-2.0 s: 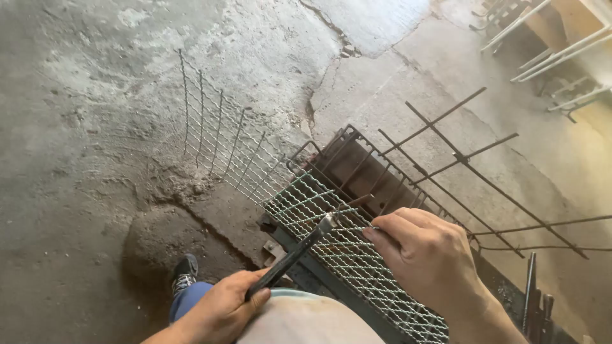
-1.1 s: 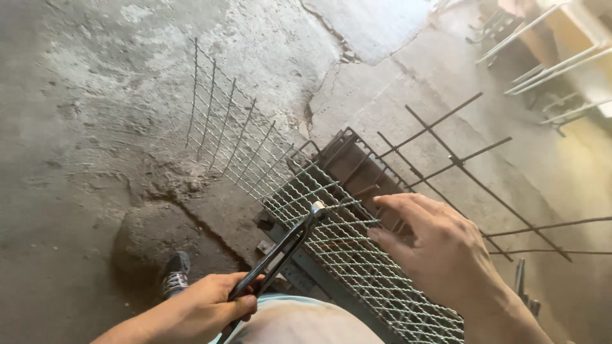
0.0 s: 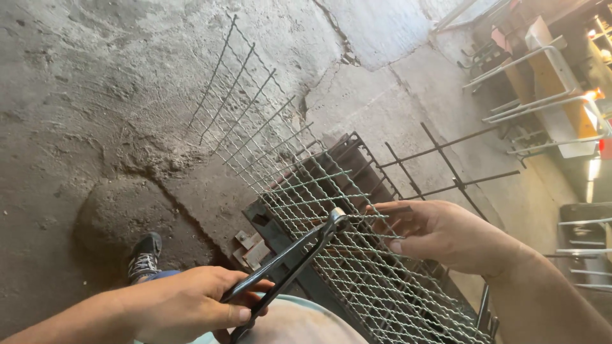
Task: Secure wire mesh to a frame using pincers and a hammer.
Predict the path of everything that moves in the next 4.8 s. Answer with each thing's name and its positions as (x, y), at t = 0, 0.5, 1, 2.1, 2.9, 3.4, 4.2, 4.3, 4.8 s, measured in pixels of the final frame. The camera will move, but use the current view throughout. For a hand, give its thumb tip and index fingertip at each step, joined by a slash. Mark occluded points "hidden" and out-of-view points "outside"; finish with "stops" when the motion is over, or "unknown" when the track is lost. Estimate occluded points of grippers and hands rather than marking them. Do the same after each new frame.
black long-handled pincers: (292, 263) (302, 263) (305, 263) (304, 246) (309, 248) (307, 270) (305, 259) (300, 258) (289, 259)
left hand: (250, 314)/(277, 297) (253, 317)/(283, 300) (259, 316)/(251, 321) (273, 293)/(261, 282) (255, 293)/(256, 288) (234, 329)/(222, 307) (253, 318)/(245, 325) (249, 314)/(235, 317) (249, 302)/(240, 301)
right hand: (390, 247)/(369, 212) (388, 249)/(365, 211) (389, 248)/(367, 209) outside/(447, 324) (278, 267)/(281, 271) (315, 271)/(314, 287) (307, 265)/(309, 281) (306, 269)/(303, 280) (419, 234)/(421, 201)

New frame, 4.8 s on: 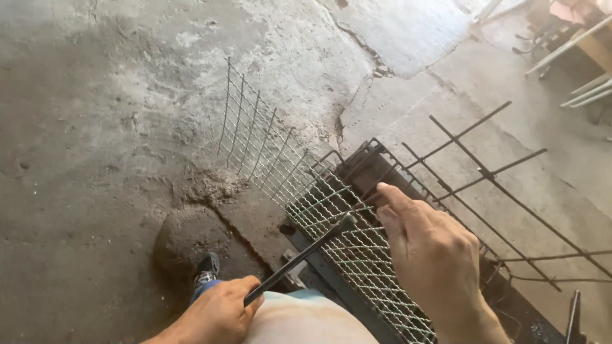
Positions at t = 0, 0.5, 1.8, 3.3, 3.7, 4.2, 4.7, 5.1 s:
black long-handled pincers: (299, 260) (302, 263) (308, 256) (298, 249) (288, 239) (294, 239) (280, 242) (283, 254)
left hand: (262, 299)/(256, 298) (260, 305)/(260, 290) (269, 287)/(278, 274) (251, 282)/(251, 279) (224, 261)/(220, 265) (232, 269)/(227, 267) (213, 291)/(211, 262) (202, 322)/(220, 323)
right hand: (386, 216)/(387, 184) (381, 207)/(377, 191) (380, 204)/(376, 192) (380, 225)/(387, 179) (380, 235)/(399, 182) (280, 298)/(260, 277) (243, 246)/(245, 257) (230, 251)/(240, 264)

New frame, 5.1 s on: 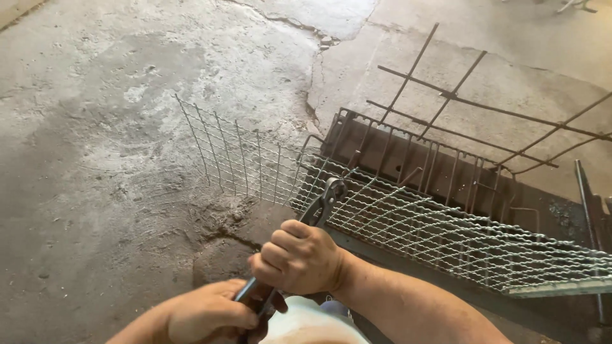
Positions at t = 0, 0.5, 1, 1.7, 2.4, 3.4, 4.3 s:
left hand: (254, 325)/(270, 320) (262, 303)/(254, 285) (266, 328)/(243, 293) (261, 316)/(260, 288) (254, 287)/(240, 254) (275, 303)/(257, 262) (259, 290)/(249, 266)
right hand: (248, 256)/(261, 263) (264, 248)/(269, 258) (247, 243)/(251, 246) (257, 246)/(276, 259) (263, 240)/(261, 242) (300, 241)/(290, 223) (280, 216)/(278, 232)

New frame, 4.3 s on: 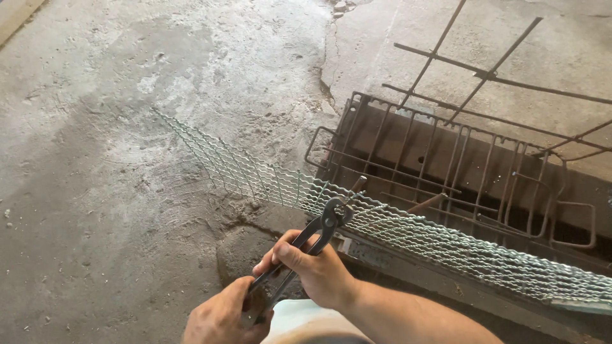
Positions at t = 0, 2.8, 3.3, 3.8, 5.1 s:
black long-handled pincers: (301, 250) (218, 306) (231, 309) (251, 314) (256, 313)
left hand: (265, 309)/(254, 285) outside/(214, 337) unknown
right hand: (276, 246)/(277, 261) (332, 237)/(345, 237) (349, 270)/(356, 272) (316, 306)/(320, 292) outside

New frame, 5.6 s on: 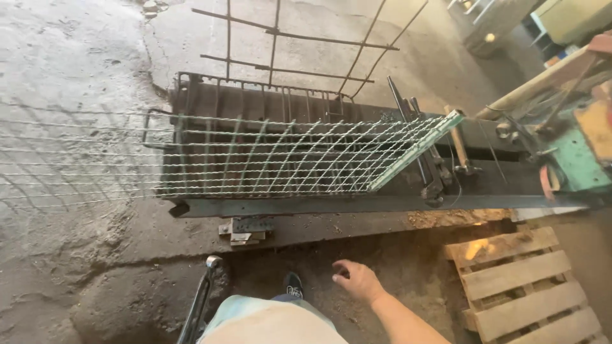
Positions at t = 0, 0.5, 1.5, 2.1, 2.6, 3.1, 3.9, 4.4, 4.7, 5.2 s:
black long-handled pincers: (196, 309) (257, 291) (124, 272) (157, 282) (151, 322) (288, 271) (503, 191) (516, 167) (501, 163) (502, 162)
right hand: (335, 277)/(333, 266) (363, 249)/(359, 243) (274, 209)/(278, 176) (265, 206)/(269, 171) (270, 228)/(270, 193) (289, 306)/(282, 286) (486, 196)/(468, 196) (500, 175)/(498, 170) (489, 169)/(495, 162) (491, 166)/(497, 160)

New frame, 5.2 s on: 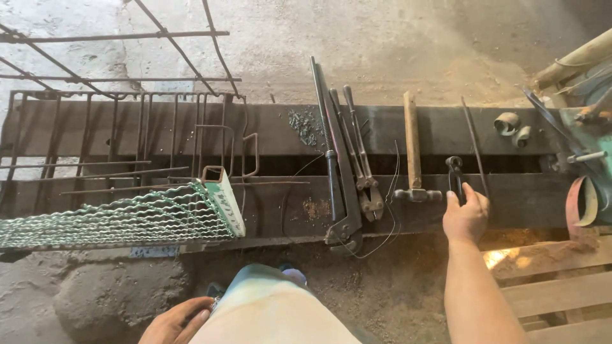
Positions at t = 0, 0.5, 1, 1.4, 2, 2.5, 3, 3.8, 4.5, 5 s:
thin bent tie wire: (390, 230) (390, 230) (390, 230) (390, 230) (390, 230) (272, 182) (327, 170) (352, 185) (304, 324) outside
left hand: (208, 311)/(213, 301) (214, 310)/(219, 301) (206, 322)/(209, 314) (201, 327)/(203, 318) (199, 329)/(205, 320) (197, 332)/(203, 322) (207, 331)/(212, 317) (261, 298)/(267, 288) (257, 333)/(272, 278) outside
right hand: (452, 194)/(466, 185) (376, 208)/(372, 201) (324, 193)/(320, 187) (336, 163)/(347, 149) (311, 169)/(309, 166) (315, 166)/(320, 167) (364, 160)/(365, 160) (435, 199)/(432, 198) (393, 310)/(391, 307) outside

